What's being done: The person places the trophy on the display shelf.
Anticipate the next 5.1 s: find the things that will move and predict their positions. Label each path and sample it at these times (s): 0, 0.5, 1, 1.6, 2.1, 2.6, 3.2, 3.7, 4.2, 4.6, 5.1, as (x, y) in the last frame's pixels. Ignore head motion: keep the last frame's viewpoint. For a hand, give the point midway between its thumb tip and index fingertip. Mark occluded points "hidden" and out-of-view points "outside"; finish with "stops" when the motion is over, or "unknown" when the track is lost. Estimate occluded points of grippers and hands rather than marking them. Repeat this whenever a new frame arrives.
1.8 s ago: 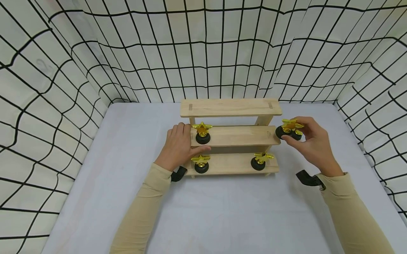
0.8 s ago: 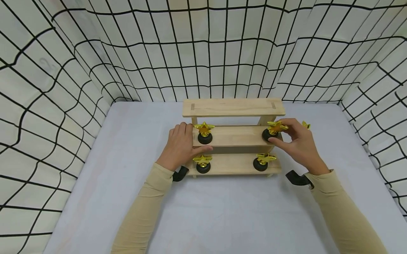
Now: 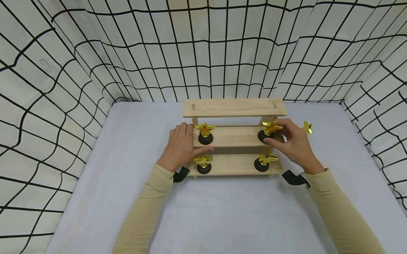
right hand: (260, 133) (263, 134) (285, 134) (310, 130) (308, 130) (302, 127) (293, 127) (292, 130) (293, 131) stops

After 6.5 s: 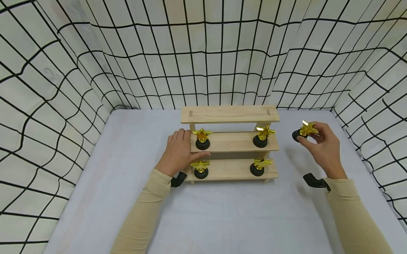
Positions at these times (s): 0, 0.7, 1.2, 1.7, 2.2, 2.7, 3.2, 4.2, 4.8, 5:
gold star trophy with black base: (305, 131) (303, 124) (301, 117) (294, 109) (286, 106) (278, 103) (267, 103) (246, 102) (238, 103) (237, 103)
right hand: (294, 132) (293, 126) (292, 119) (285, 111) (277, 108) (270, 105) (258, 104) (238, 102) (229, 104) (228, 103)

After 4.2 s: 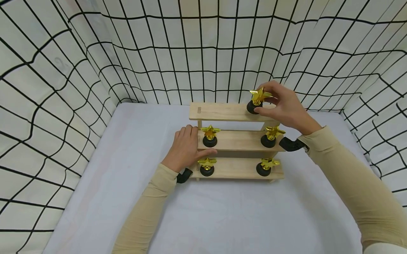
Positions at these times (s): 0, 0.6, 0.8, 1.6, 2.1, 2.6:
gold star trophy with black base: (257, 101) (249, 102) (247, 102) (243, 103) stops
right hand: (248, 101) (239, 102) (238, 101) (234, 103) stops

